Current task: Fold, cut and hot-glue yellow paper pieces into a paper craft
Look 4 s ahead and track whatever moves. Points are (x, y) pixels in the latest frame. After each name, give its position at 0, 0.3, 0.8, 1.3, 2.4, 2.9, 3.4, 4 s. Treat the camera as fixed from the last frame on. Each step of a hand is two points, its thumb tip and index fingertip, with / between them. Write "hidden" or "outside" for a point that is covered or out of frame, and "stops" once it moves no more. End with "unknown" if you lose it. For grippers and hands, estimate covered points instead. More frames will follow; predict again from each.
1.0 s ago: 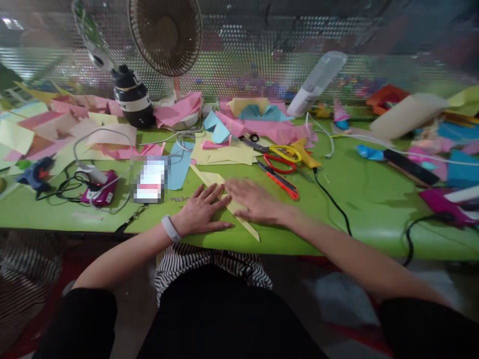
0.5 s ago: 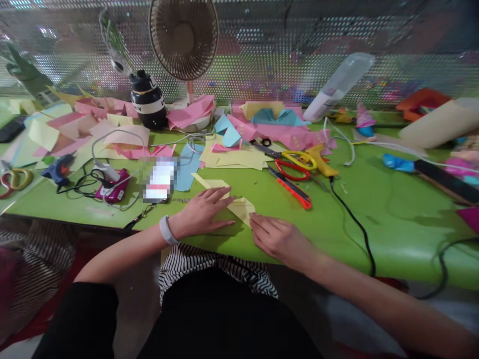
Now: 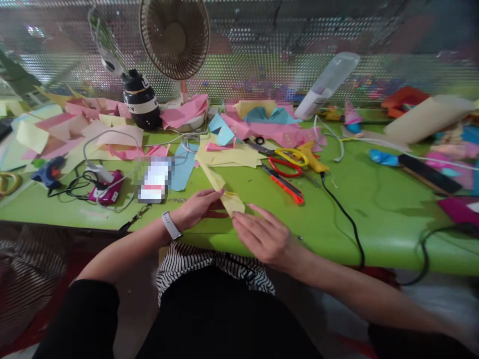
folded yellow paper piece: (225, 197) (224, 190) (224, 172) (221, 172) (221, 167) (218, 162) (220, 163) (221, 165)
left hand: (226, 189)/(232, 198) (229, 185)/(228, 192) (227, 170)/(228, 174) (232, 177)/(232, 181) (232, 175)/(235, 177) (231, 173)/(232, 177) (228, 167)/(236, 171) (235, 185)/(238, 176)
right hand: (239, 230)/(232, 225) (238, 217)/(224, 217) (236, 197)/(225, 194) (234, 204)/(224, 203) (231, 197)/(225, 196) (231, 195)/(229, 195) (234, 190)/(239, 194) (236, 191)/(241, 196)

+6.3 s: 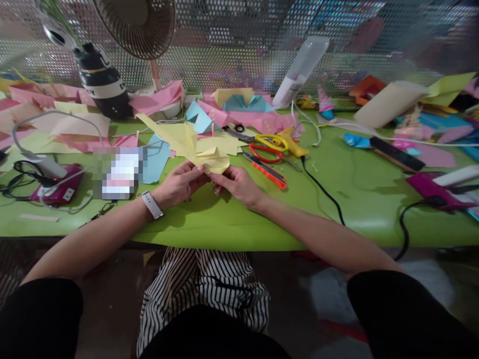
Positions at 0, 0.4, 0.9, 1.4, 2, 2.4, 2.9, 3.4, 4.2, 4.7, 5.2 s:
folded yellow paper piece: (189, 147) (191, 148) (192, 148) (191, 150) (190, 151) (193, 148) (226, 142) (228, 173) (210, 177) (200, 161) (191, 155)
left hand: (209, 167)/(210, 165) (209, 166)/(212, 168) (207, 166)/(209, 165) (209, 167)/(210, 170) (221, 190)/(217, 192) (219, 193)/(215, 196) (207, 165)/(206, 167) (201, 179)/(201, 180) (174, 132)/(199, 148) (202, 161)/(207, 159) (197, 157)/(202, 155)
right hand: (207, 176)/(210, 179) (208, 178)/(210, 180) (214, 168)/(217, 179) (216, 169)/(223, 185) (213, 177)/(219, 185) (211, 183)/(219, 188) (208, 190)/(212, 195) (276, 117)/(246, 152) (214, 178)/(219, 181) (203, 181)/(212, 187) (215, 177)/(209, 169)

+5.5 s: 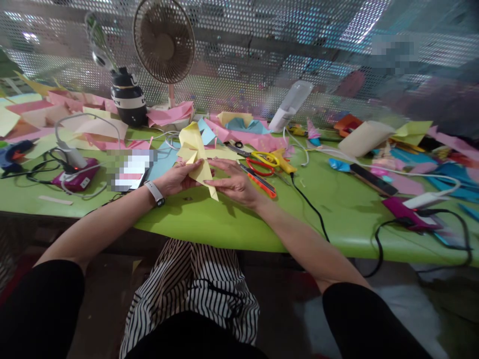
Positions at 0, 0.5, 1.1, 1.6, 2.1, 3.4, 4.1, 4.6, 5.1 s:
left hand: (201, 162)/(205, 161) (203, 163)/(207, 161) (205, 167)/(209, 164) (207, 171)/(211, 166) (205, 162)/(210, 166) (204, 166)/(212, 165) (207, 169)/(214, 169) stops
right hand: (212, 187)/(204, 186) (211, 184)/(209, 180) (212, 174)/(215, 178) (215, 172)/(216, 177) (213, 175)/(217, 180) (217, 175)/(219, 179) (213, 176)/(217, 181) stops

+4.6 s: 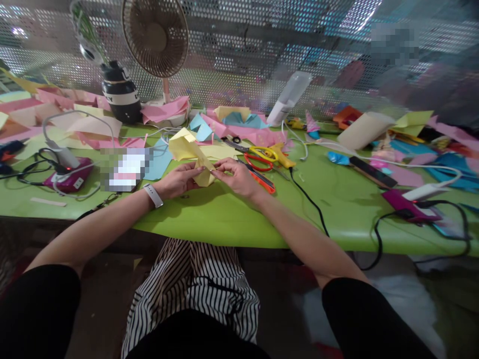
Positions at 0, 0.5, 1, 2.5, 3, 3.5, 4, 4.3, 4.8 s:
folded yellow paper piece: (194, 156) (193, 156) (194, 156) (191, 158) (189, 157) (188, 157) (189, 158) (189, 159) (187, 179)
left hand: (204, 168)/(211, 168) (205, 168)/(212, 167) (205, 169)/(211, 169) (207, 168)/(208, 173) (205, 165)/(208, 169) (206, 165)/(208, 169) (208, 166)/(207, 172) (209, 165)/(208, 169) (208, 184)/(206, 185)
right hand: (209, 173)/(214, 178) (208, 174)/(213, 178) (208, 174)/(214, 179) (204, 175)/(211, 182) (210, 166)/(214, 179) (204, 174)/(209, 182) (203, 177)/(210, 184) (203, 177)/(209, 182) (199, 193)/(206, 201)

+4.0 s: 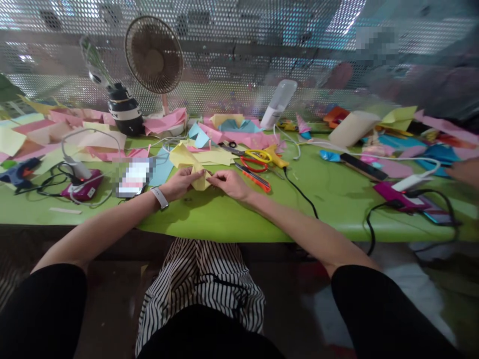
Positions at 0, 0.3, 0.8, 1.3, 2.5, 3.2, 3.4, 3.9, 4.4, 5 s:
folded yellow paper piece: (190, 165) (190, 165) (189, 183) (188, 188) (192, 183) (192, 182) (192, 182) (192, 182) (191, 184) (187, 185)
left hand: (207, 170)/(207, 176) (208, 170)/(208, 174) (209, 186)/(207, 188) (210, 198)/(205, 195) (214, 205)/(208, 177) (215, 207)/(208, 177) (216, 208)/(208, 178) (215, 208)/(208, 180) (213, 206)/(208, 181) (210, 201)/(206, 186)
right hand: (204, 180)/(210, 186) (204, 180)/(209, 185) (201, 195)/(208, 202) (204, 203)/(209, 209) (211, 200)/(214, 206) (212, 198)/(216, 206) (211, 199)/(216, 206) (212, 198)/(217, 206) (212, 200)/(215, 207) (209, 202)/(214, 209)

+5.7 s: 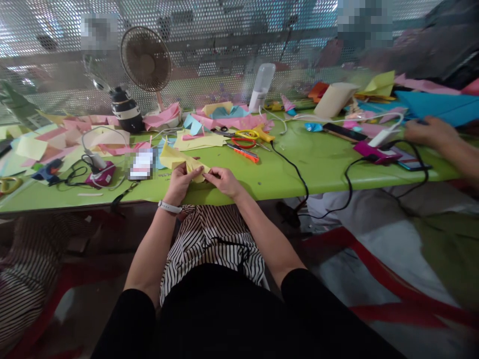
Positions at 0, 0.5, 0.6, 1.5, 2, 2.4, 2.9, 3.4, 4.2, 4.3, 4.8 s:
folded yellow paper piece: (184, 163) (184, 162) (184, 163) (184, 169) (184, 169) (184, 168) (185, 168) (186, 165) (197, 165) (197, 162) (200, 151)
left hand: (203, 169)/(200, 160) (201, 168)/(198, 160) (201, 168)/(198, 159) (202, 168)/(199, 162) (199, 165)/(196, 160) (201, 167)/(197, 158) (200, 167)/(198, 161) (197, 164)/(194, 161) (204, 174)/(202, 169) (204, 169)/(201, 165) (203, 154)/(201, 151)
right hand: (200, 175)/(206, 182) (198, 176)/(203, 182) (199, 176)/(203, 182) (203, 170)/(206, 179) (205, 167)/(209, 178) (204, 169)/(208, 178) (204, 169)/(209, 179) (205, 169)/(210, 179) (203, 153)/(208, 158) (203, 148)/(210, 155) (205, 137)/(213, 146)

